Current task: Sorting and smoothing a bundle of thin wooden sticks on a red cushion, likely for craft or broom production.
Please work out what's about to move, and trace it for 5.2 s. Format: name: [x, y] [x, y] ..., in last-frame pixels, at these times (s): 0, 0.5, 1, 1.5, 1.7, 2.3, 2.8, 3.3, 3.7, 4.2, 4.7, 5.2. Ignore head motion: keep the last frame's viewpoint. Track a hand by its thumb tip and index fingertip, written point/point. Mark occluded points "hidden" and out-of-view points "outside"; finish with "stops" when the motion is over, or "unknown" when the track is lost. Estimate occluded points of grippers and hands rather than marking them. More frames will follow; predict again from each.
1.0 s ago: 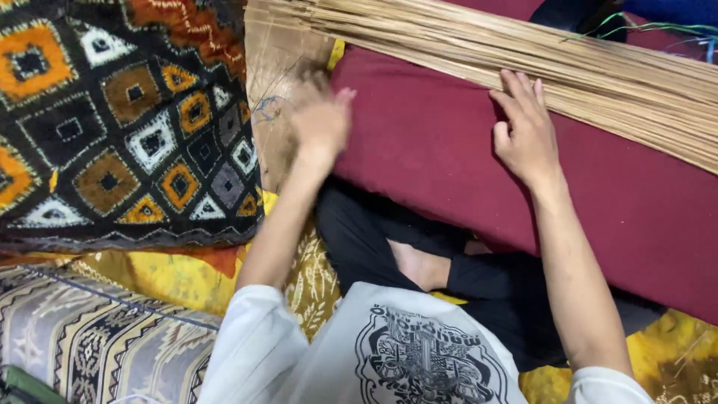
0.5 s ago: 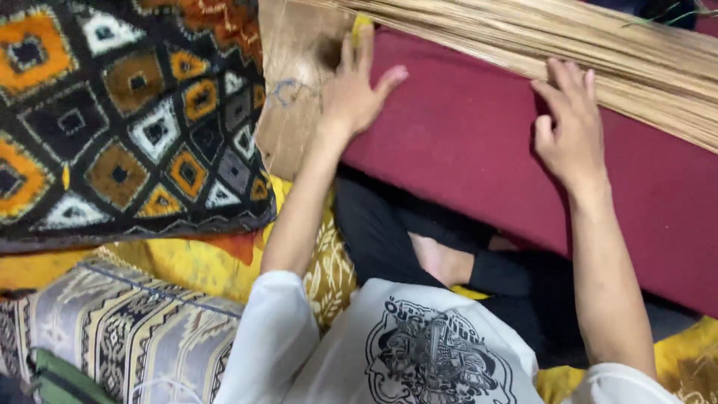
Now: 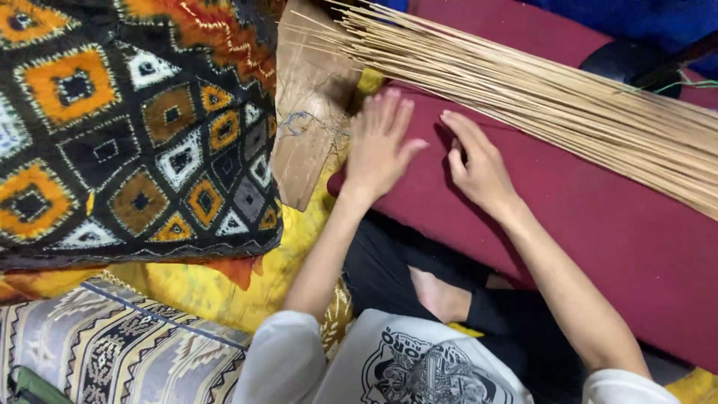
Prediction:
left hand: [422, 144]/[400, 105] [383, 121]/[360, 89] [417, 140]/[409, 103] [397, 132]/[396, 96] [359, 106]/[326, 95] [528, 217]/[524, 150] [499, 188]/[481, 130] [374, 123]/[338, 114] [454, 204]/[456, 160] [373, 138]/[354, 123] [457, 144]/[448, 108] [562, 206]/[614, 178]
right hand: [453, 146]/[441, 118] [422, 147]/[404, 112] [445, 132]/[430, 93] [444, 116]/[437, 81] [452, 107]/[450, 72] [522, 200]/[588, 145] [510, 208]/[598, 148] [518, 197]/[571, 152] [523, 199]/[569, 158] [530, 194]/[571, 155] [490, 212]/[506, 174] [577, 229]/[608, 195]

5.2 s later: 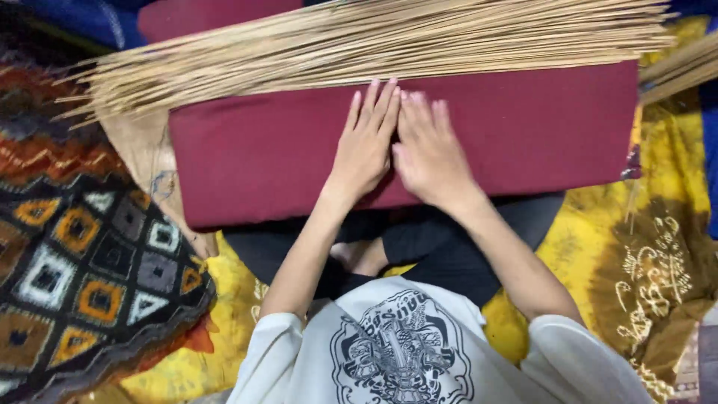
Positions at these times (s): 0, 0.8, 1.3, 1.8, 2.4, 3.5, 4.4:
single thin wooden stick: hidden hidden hidden hidden [352, 100] [324, 145] [317, 147]
left hand: [383, 133]/[392, 88] [446, 132]/[446, 92] [442, 126]/[439, 85] [430, 105]/[432, 82] [425, 96]/[433, 79] [373, 141]/[375, 136] [362, 139]/[359, 137]
right hand: [405, 143]/[407, 102] [530, 138]/[555, 100] [514, 106]/[550, 71] [489, 83]/[491, 69] [488, 83]/[490, 75] [418, 131]/[417, 128] [398, 133]/[390, 127]

